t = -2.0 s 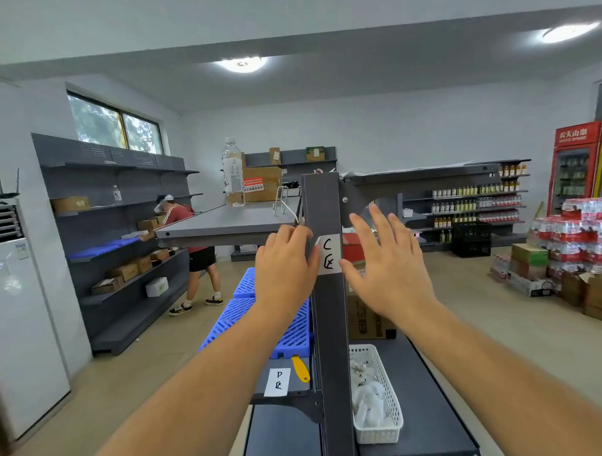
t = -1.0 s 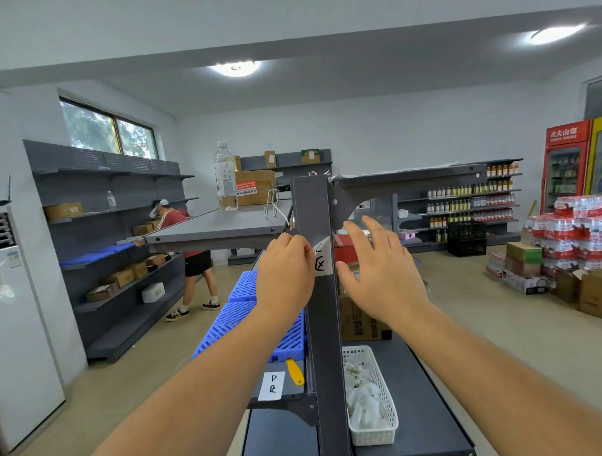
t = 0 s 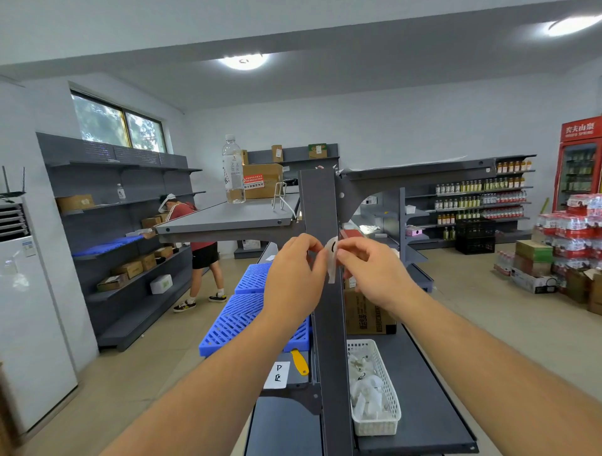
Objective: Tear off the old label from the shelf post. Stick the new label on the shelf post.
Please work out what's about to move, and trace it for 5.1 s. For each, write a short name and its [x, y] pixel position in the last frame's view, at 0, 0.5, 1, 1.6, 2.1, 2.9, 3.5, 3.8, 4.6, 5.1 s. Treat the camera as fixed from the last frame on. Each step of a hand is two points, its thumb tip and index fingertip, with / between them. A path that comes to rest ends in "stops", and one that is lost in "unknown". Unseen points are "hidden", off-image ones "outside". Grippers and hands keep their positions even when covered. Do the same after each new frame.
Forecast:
white label marked C: [332, 258] [347, 264] [344, 264] [347, 265] [349, 278] hidden hidden hidden hidden hidden
white label marked D: [277, 375] [277, 375] [277, 375] [277, 375] [277, 375] [277, 375] [277, 375] [283, 370] [295, 336] [305, 306]
left hand: [324, 249]/[322, 252] [344, 276]/[345, 257] [346, 268]/[346, 261] [351, 268]/[353, 265] [342, 277]/[345, 272] [282, 298]/[289, 294] [283, 329]/[288, 326] [286, 369]/[287, 360] [283, 352]/[284, 354] [297, 310]/[295, 311]
right hand: [340, 249]/[332, 247] [354, 254]/[351, 249] [351, 269]/[344, 265] [350, 264]/[349, 266] [351, 273]/[353, 281] [366, 329]/[365, 316] [365, 324]/[363, 318] [370, 324]/[369, 319] [366, 321]/[362, 325] [321, 293]/[317, 314]

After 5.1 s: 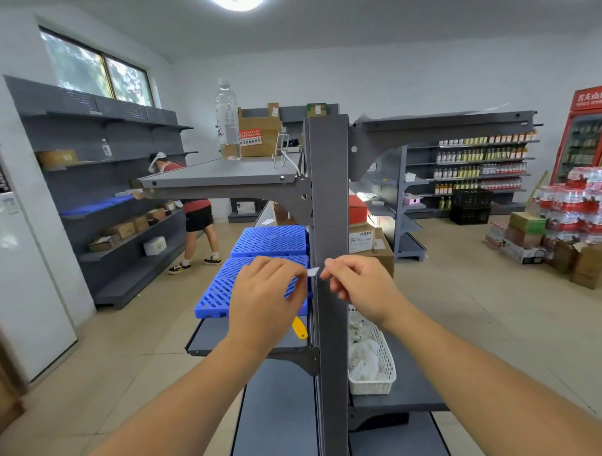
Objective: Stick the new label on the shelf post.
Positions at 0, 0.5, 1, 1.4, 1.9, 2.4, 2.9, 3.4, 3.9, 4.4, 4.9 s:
white label marked D: [312, 272] [309, 243] [314, 242] [317, 242] [332, 258] [341, 271] [339, 264] [334, 268] [331, 280] [318, 279] [320, 274]
white label backing paper: hidden hidden hidden hidden hidden hidden [350, 267] [359, 277] [381, 314] hidden hidden
left hand: [301, 276]/[298, 277] [309, 258]/[296, 255] [315, 254]/[315, 247] [320, 252]/[319, 246] [324, 255]/[316, 243] [336, 263]/[342, 266] [318, 254]/[328, 256] [307, 253]/[316, 258] [305, 272]/[313, 277] [295, 275]/[301, 276] [296, 268]/[303, 271]
right hand: [327, 259]/[322, 281] [329, 262]/[325, 271] [340, 263]/[338, 269] [343, 262]/[338, 267] [340, 260]/[336, 266] [343, 265]/[340, 273] [365, 271]/[360, 275] [379, 287]/[376, 293] [394, 321]/[399, 327] [372, 309]/[376, 320] [372, 298]/[373, 308]

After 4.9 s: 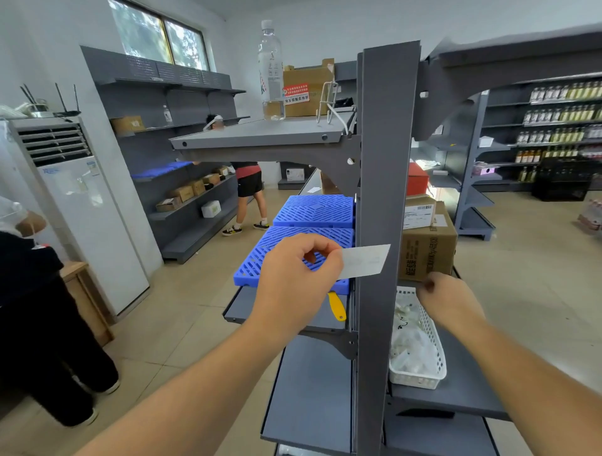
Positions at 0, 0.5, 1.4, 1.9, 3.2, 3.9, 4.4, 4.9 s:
white label marked D: [362, 261] [387, 238] [380, 224] [380, 198] stops
left hand: [333, 248]/[342, 252] [360, 232]/[367, 234] [386, 258]/[384, 250] [357, 260]/[361, 256] [371, 234]/[377, 181] [376, 161]/[362, 175] [381, 178]/[361, 179] [372, 210]/[357, 197]
right hand: [426, 286]/[426, 298] [410, 239]/[404, 254] [402, 231]/[405, 247] [403, 202]/[401, 216] [408, 200]/[404, 210] [398, 165]/[404, 173] [398, 169]/[406, 171] [392, 215]/[403, 210]

